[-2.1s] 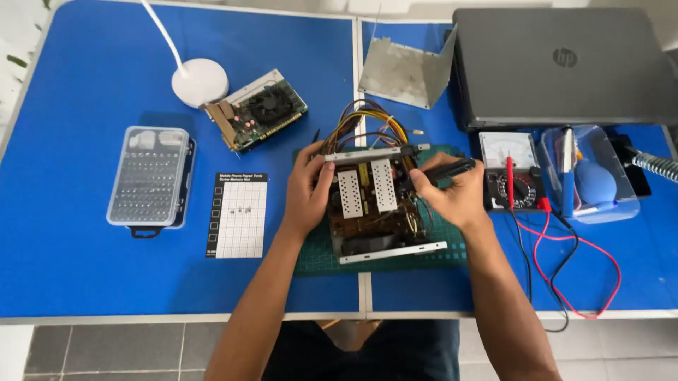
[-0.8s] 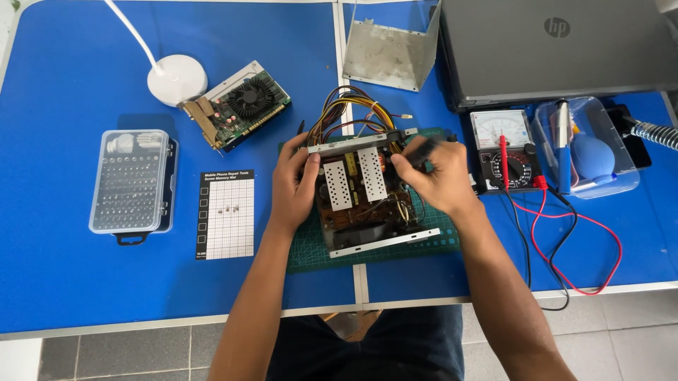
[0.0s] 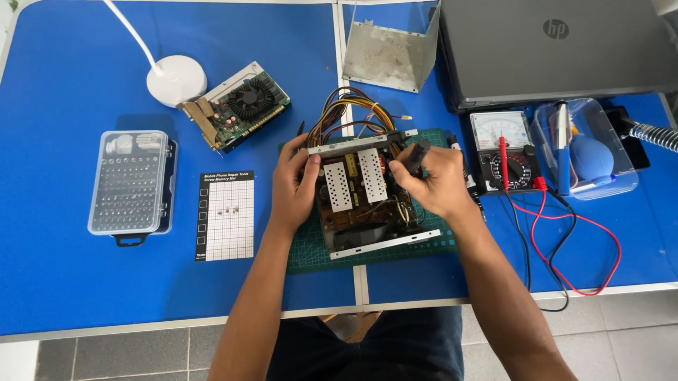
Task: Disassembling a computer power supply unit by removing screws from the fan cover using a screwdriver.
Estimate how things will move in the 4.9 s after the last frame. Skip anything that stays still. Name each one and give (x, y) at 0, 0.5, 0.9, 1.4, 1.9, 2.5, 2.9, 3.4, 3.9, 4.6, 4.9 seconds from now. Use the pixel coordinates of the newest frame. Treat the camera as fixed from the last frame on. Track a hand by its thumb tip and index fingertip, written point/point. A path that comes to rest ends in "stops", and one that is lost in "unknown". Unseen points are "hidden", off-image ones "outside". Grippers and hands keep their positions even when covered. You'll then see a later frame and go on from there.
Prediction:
black cleaning brush: (411, 162) (426, 159) (404, 172) (392, 190) (421, 160) (429, 161) (428, 162) (417, 162) (424, 159) (416, 176) (453, 150)
right hand: (393, 159)/(398, 169) (396, 153)/(402, 156) (372, 184)/(387, 169) (362, 201)/(371, 201) (396, 159)/(409, 180) (401, 161)/(405, 151) (404, 157)/(403, 145) (395, 158)/(401, 175) (398, 155)/(401, 165) (387, 165)/(395, 166) (442, 131)/(436, 149)

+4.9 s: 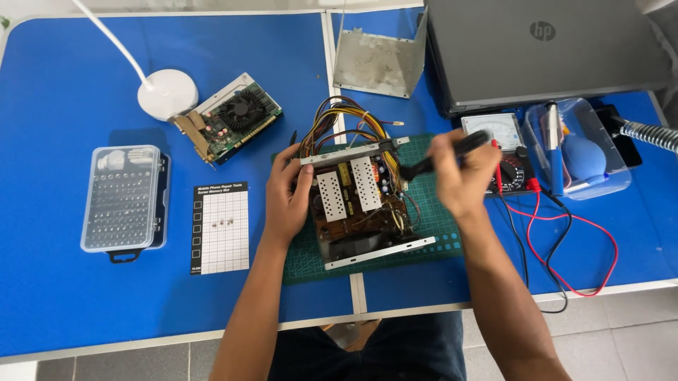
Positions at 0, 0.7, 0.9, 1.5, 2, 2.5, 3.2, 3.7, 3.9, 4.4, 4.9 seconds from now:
black cleaning brush: (445, 155) (439, 132) (432, 134) (435, 134) (441, 139) (446, 138) (444, 142) (443, 140) (443, 139) (434, 148) (435, 145)
left hand: (306, 163)/(314, 184) (307, 163)/(315, 185) (307, 164)/(315, 186) (308, 165)/(320, 177) (309, 164)/(318, 185) (307, 165)/(319, 184) (311, 168)/(323, 176) (311, 167)/(323, 169) (311, 167)/(322, 171) (310, 165)/(322, 178) (310, 165)/(321, 180)
right hand: (433, 136)/(428, 154) (444, 116)/(430, 130) (423, 124)/(419, 136) (417, 130)/(419, 137) (426, 130)/(425, 148) (431, 125)/(431, 148) (429, 129)/(431, 151) (430, 129)/(433, 147) (431, 127)/(432, 147) (406, 150)/(411, 148) (413, 140)/(414, 154)

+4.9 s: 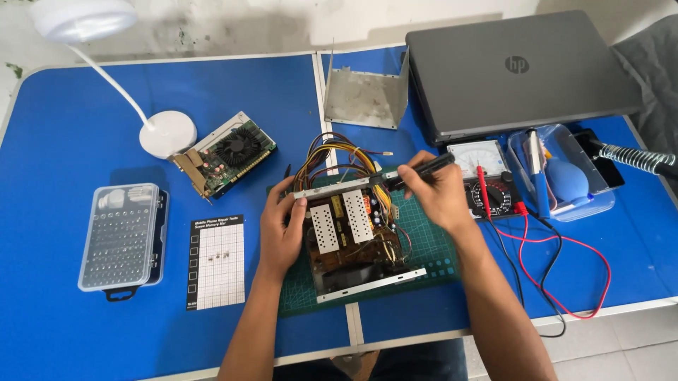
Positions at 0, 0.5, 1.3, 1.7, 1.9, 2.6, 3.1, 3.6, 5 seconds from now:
left hand: (299, 196)/(311, 210) (300, 194)/(310, 213) (298, 192)/(309, 206) (299, 192)/(310, 207) (299, 193)/(310, 211) (298, 196)/(305, 175) (302, 198)/(309, 189) (303, 198)/(313, 214) (298, 199)/(310, 211)
right hand: (398, 169)/(399, 182) (402, 162)/(399, 178) (401, 158)/(397, 173) (401, 162)/(398, 175) (404, 163)/(401, 178) (414, 162)/(404, 178) (411, 163)/(402, 177) (404, 168)/(399, 178) (413, 159)/(402, 178)

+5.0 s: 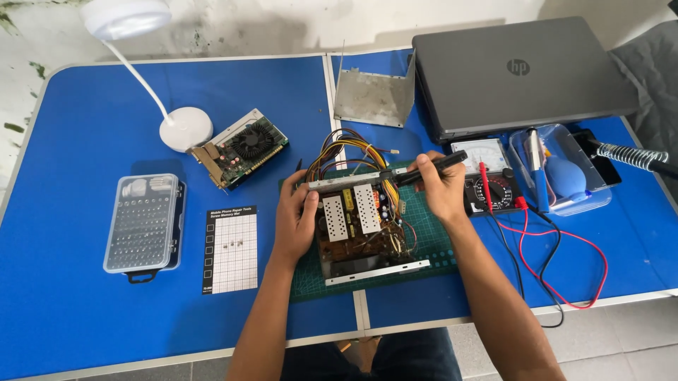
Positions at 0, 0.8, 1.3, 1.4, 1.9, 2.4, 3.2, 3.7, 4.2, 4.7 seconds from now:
black cleaning brush: (429, 168) (453, 175) (420, 206) (423, 206) (416, 199) (339, 189) (356, 186) (356, 192) (354, 199) (366, 192)
left hand: (310, 190)/(321, 203) (330, 197)/(324, 183) (313, 191)/(325, 194) (313, 190)/(324, 198) (312, 189)/(323, 197) (306, 187)/(325, 191) (305, 187)/(324, 184) stops
right hand: (419, 155)/(408, 173) (455, 146)/(444, 171) (399, 193)/(420, 214) (400, 190)/(413, 211) (407, 189)/(402, 199) (314, 207)/(328, 202) (339, 198)/(343, 199) (338, 203)/(344, 203) (338, 217)/(339, 215) (350, 208)/(350, 206)

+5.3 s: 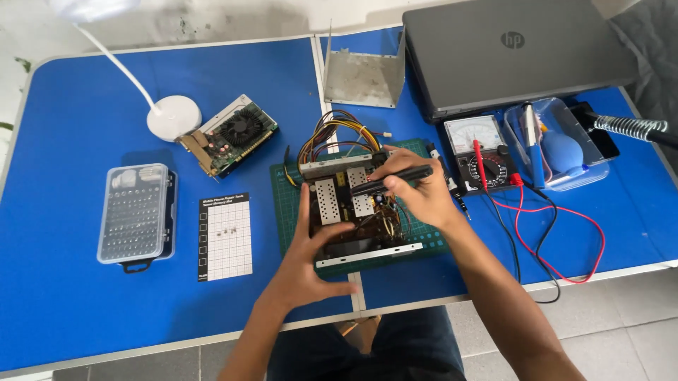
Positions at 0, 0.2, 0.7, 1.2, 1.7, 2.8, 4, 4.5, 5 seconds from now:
open power supply unit with wires: (355, 210) (358, 208) (377, 225) (388, 218) (381, 207) (376, 196) (345, 193) (361, 199) (362, 198)
black cleaning brush: (391, 181) (394, 175) (397, 165) (443, 126) (402, 166) (404, 129) (345, 152) (357, 155) (353, 142)
left hand: (364, 298)/(355, 226) (359, 262)/(362, 234) (372, 250)/(370, 255) (364, 198)/(362, 180) (340, 181)/(323, 186) (365, 241)/(342, 178) (351, 218)/(331, 175) (358, 229)/(333, 179) (359, 232)/(342, 195)
right hand: (380, 176)/(372, 176) (395, 167)/(381, 176) (394, 137)/(380, 163) (464, 106)/(438, 115) (400, 169)/(386, 158) (385, 105)/(380, 136) (332, 176)/(325, 152) (341, 184)/(338, 166) (339, 160)/(371, 62)

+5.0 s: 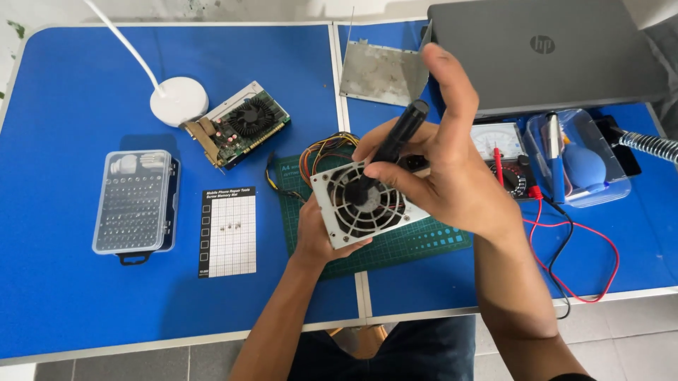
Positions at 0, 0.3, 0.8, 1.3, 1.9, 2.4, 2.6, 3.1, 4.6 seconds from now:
open power supply unit with wires: (378, 201) (378, 201) (381, 212) (376, 213) (380, 219) (383, 212) (378, 213) (373, 203) (382, 200)
black cleaning brush: (389, 149) (389, 145) (370, 154) (370, 150) (370, 163) (380, 150) (363, 154) (393, 158) (418, 163)
left hand: (372, 237)/(357, 196) (374, 234)/(356, 188) (377, 236)/(360, 187) (378, 234)/(360, 183) (376, 241)/(356, 182) (376, 248)/(363, 196) (377, 234)/(360, 194) (374, 233)/(361, 186) (376, 237)/(363, 191)
right hand: (367, 166)/(424, 65) (367, 172)/(425, 60) (366, 184)/(344, 201) (343, 185)/(331, 194) (339, 202)/(329, 200) (340, 185)/(330, 187) (330, 201)/(307, 176) (362, 209)/(347, 195) (400, 204)/(405, 120)

